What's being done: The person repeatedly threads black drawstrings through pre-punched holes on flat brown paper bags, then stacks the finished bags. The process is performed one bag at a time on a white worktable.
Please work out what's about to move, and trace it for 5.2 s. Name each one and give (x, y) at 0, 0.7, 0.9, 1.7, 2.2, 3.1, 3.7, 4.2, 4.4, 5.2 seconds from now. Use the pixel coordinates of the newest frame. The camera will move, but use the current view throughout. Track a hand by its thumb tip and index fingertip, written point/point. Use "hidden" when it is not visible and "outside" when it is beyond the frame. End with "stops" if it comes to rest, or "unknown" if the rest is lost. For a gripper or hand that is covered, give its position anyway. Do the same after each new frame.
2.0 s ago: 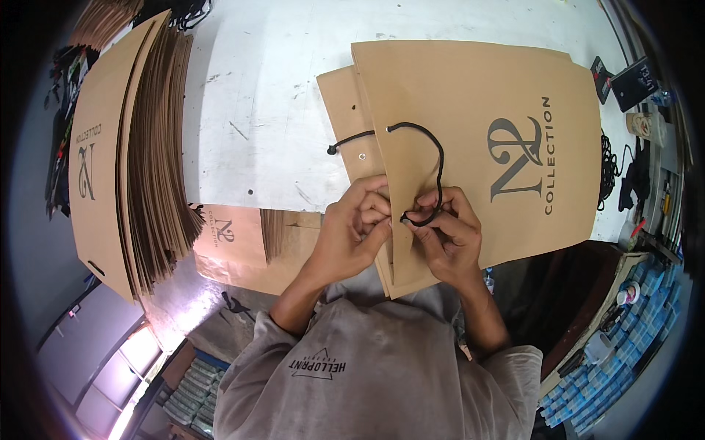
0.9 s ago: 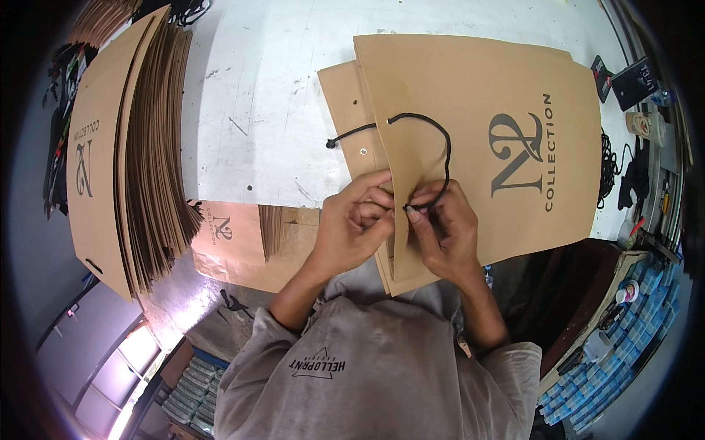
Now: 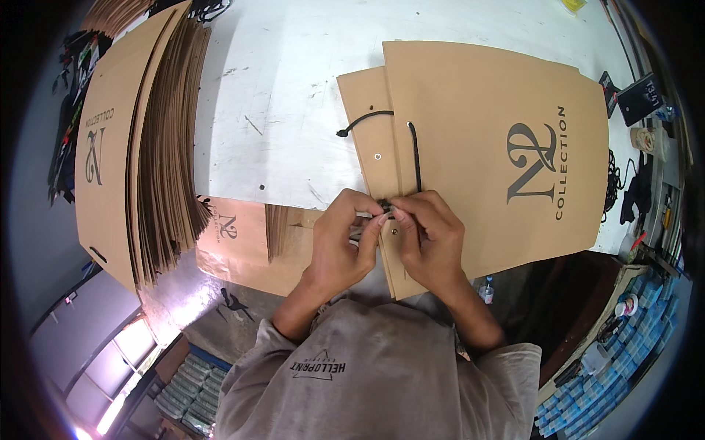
brown paper bag with logo: (501, 157) (501, 157) (501, 157) (501, 154) (470, 182) (442, 176) (469, 180) stops
black drawstring: (418, 165) (416, 165) (412, 161) (413, 129) hidden hidden (325, 146) stops
black drawstring: hidden hidden hidden hidden hidden hidden (497, 163) (478, 164) (459, 175) (423, 173)
left hand: (380, 217)/(377, 210) (406, 220)/(408, 205) (392, 215)/(391, 211) (319, 198)/(319, 189) (240, 170)/(254, 163) (255, 152)/(247, 144) (335, 173)/(343, 144) (351, 186)/(349, 148) (339, 193)/(335, 161) (334, 192)/(327, 189)
right hand: (399, 211)/(399, 203) (414, 209)/(407, 210) (416, 207)/(411, 206) (503, 56)/(514, 17) (490, 317)/(496, 306) (619, 222)/(618, 216) (385, 181)/(383, 174) (378, 184)/(368, 169) (377, 187)/(366, 171) (354, 194)/(348, 188)

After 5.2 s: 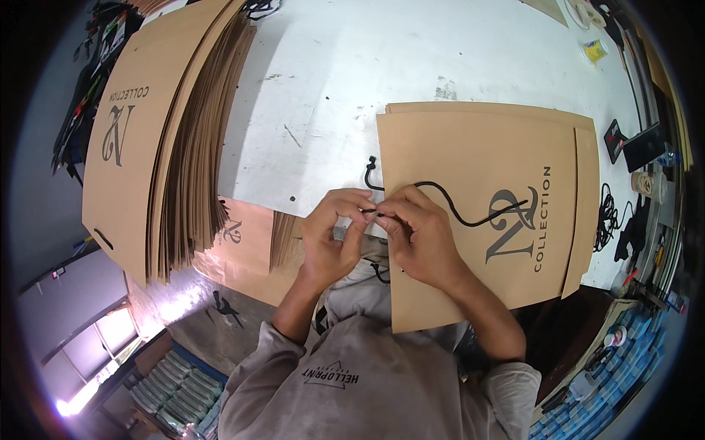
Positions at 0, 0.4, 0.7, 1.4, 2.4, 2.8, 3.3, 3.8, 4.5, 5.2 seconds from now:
brown paper bag with logo: (487, 214) (487, 214) (487, 214) (501, 201) (507, 202) (507, 202) (507, 202) (507, 202) (507, 202) (498, 202)
black drawstring: (452, 206) (458, 218) (452, 195) (466, 172) (449, 192) (436, 208) (432, 202) (431, 200) (428, 186) (428, 204)
left hand: (367, 213)/(362, 209) (377, 210)/(379, 200) (349, 243)/(350, 236) (406, 236)/(405, 227) (387, 267)/(385, 232) (413, 263)/(418, 230) (391, 239)/(388, 232) (403, 247)/(401, 236) (362, 273)/(363, 274) (341, 169)/(323, 159)
right hand: (386, 217)/(381, 211) (398, 208)/(391, 205) (382, 214)/(386, 205) (471, 254)/(470, 244) (419, 260)/(422, 243) (413, 282)/(410, 275) (418, 258)/(418, 253) (419, 252)/(416, 246) (417, 249)/(413, 219) (521, 122)/(510, 56)

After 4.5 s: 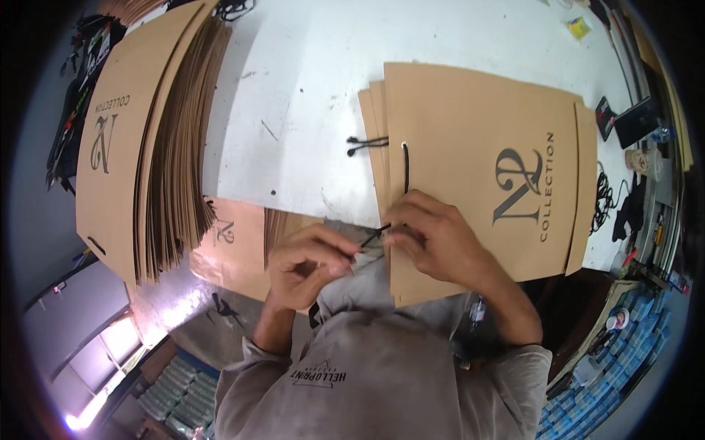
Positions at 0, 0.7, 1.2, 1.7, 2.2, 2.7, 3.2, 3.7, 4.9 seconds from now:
brown paper bag with logo: (487, 179) (481, 182) outside (85, 154) (121, 140) stops
black drawstring: (407, 170) (409, 189) hidden (75, 243) (87, 248) (98, 253) stops
black drawstring: hidden hidden hidden hidden hidden hidden (614, 176) (490, 196) (495, 216)
left hand: (340, 263)/(342, 263) (319, 160)/(300, 152) (316, 158)/(300, 152) (322, 156)/(305, 144) (326, 162)/(313, 151) (299, 162)/(294, 159) (288, 159)/(282, 158) (329, 177)/(326, 171) (378, 183)/(375, 160)
right hand: (399, 236)/(393, 205) (501, 99)/(485, 33) unknown

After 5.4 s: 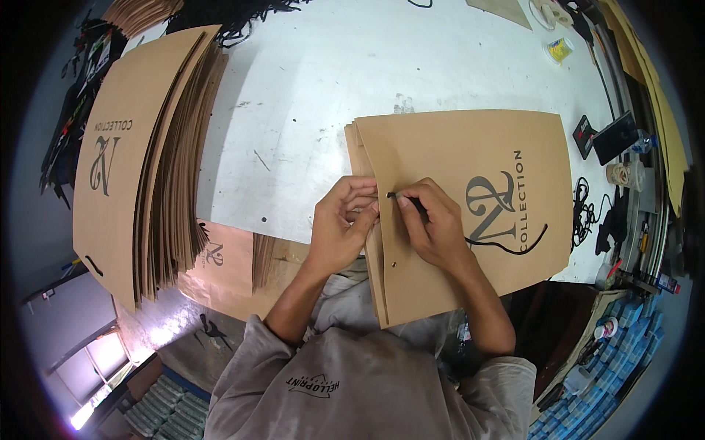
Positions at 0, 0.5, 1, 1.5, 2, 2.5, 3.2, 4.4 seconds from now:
black drawstring: (474, 242) (465, 235) (421, 185) (426, 161) (420, 155) (427, 170) (413, 186) (377, 210)
left hand: (376, 203)/(375, 182) (364, 211)/(362, 194) (372, 224)/(359, 180) (359, 208)/(362, 195) (330, 252)/(338, 245) (386, 254)/(380, 245) (381, 263)/(382, 236) (370, 263)/(356, 235)
right hand: (405, 201)/(403, 197) (394, 206)/(393, 193) (369, 230)/(367, 221) (378, 205)/(373, 205) (364, 210)/(366, 197) (435, 251)/(436, 248) (404, 259)/(408, 255) (382, 253)/(384, 245)

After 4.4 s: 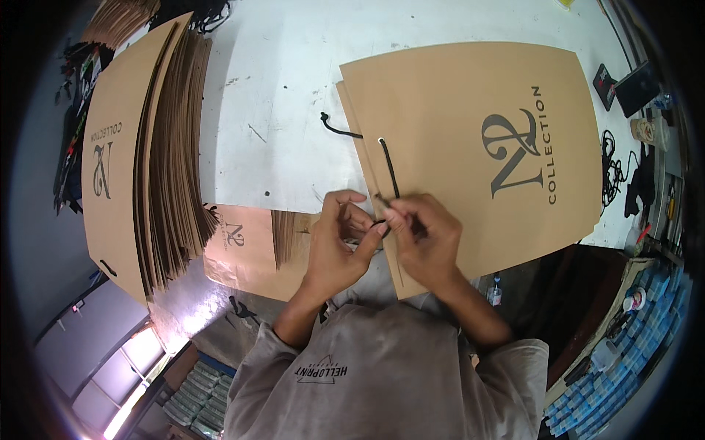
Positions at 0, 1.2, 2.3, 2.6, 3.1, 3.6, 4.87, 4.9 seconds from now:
brown paper bag with logo: (479, 159) (479, 159) (520, 15) (475, 146) (457, 145) (457, 145) (474, 168) (476, 169)
black drawstring: (391, 170) (398, 153) outside (312, 61) (320, 148) stops
black drawstring: hidden hidden hidden hidden (598, 179) (608, 151) (430, 96) (431, 96)
left hand: (382, 228)/(365, 198) (363, 262)/(367, 258) (303, 189)/(299, 174) (264, 169)/(271, 171) (251, 162)/(249, 161) (310, 147)/(300, 133) (376, 177)/(379, 153) (375, 177)/(378, 154)
right hand: (393, 216)/(394, 206) (394, 226)/(380, 212) unknown

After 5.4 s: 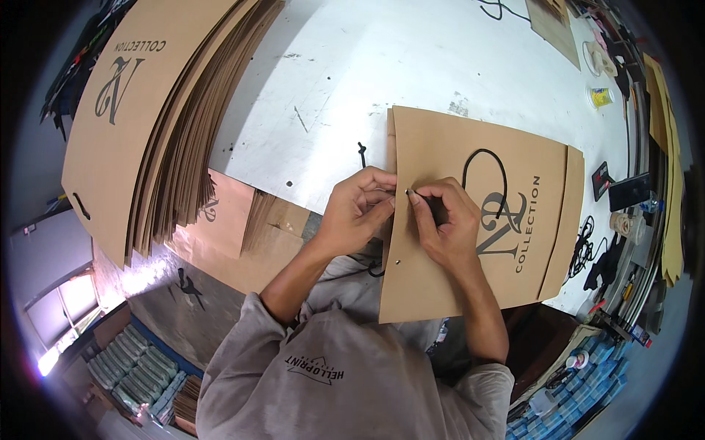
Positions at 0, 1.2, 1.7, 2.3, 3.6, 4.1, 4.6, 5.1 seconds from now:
brown paper bag with logo: (479, 220) (478, 211) (478, 211) (478, 211) (485, 215) (492, 209) (491, 208) (497, 210)
black drawstring: (490, 153) (470, 150) (489, 205) (455, 189) (447, 187) (462, 166) (455, 166) (451, 182)
left hand: (393, 204)/(399, 184) (399, 195)/(404, 179) (415, 217)/(428, 208) (372, 204)/(370, 201) (399, 241)/(385, 232) (388, 227)/(402, 204) (395, 238)/(404, 214) (400, 249)/(405, 209)
right hand: (419, 197)/(419, 191) (422, 193)/(420, 184) (441, 183)/(436, 171) (394, 204)/(390, 193) (507, 207)/(513, 199) (431, 241)/(436, 231) (417, 240)/(421, 232) (401, 269)/(399, 262)

